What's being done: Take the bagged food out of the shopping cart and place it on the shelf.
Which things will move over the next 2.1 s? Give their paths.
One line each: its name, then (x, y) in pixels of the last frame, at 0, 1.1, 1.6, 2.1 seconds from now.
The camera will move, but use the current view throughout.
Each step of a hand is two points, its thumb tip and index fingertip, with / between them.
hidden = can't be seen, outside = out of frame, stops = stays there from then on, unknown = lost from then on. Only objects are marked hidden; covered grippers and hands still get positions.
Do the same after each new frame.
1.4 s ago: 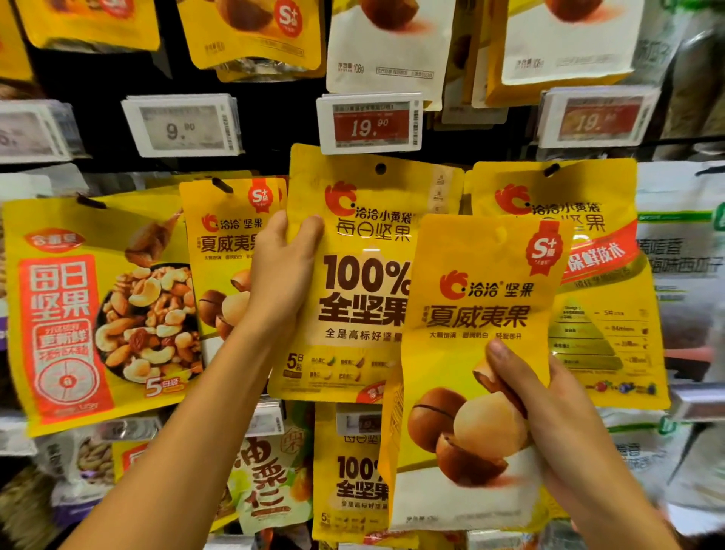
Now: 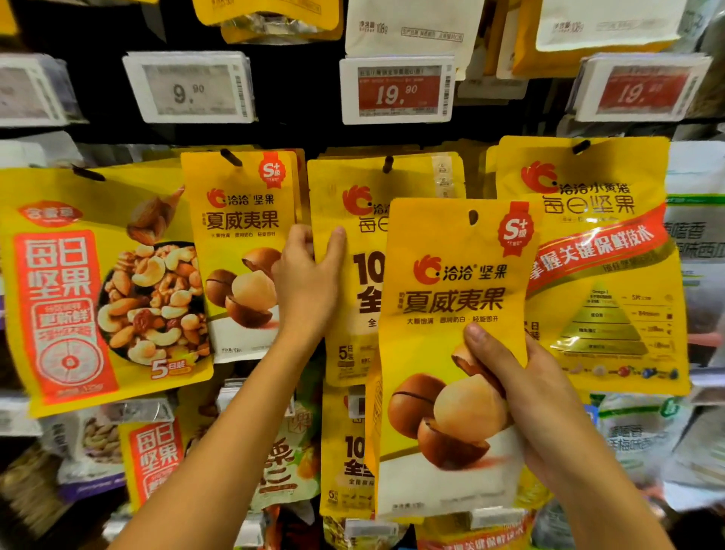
yellow and white macadamia nut bag: (453, 357) (230, 277) (250, 273) (251, 260)
yellow 100% whole nuts bag: (379, 270) (363, 267) stops
left hand: (335, 222)/(327, 238) (177, 156)/(198, 191) (204, 171)/(222, 202) (226, 261)/(210, 236)
right hand: (460, 350)/(462, 311) (237, 240)/(250, 230) (258, 243)/(273, 241) (268, 280)/(314, 247)

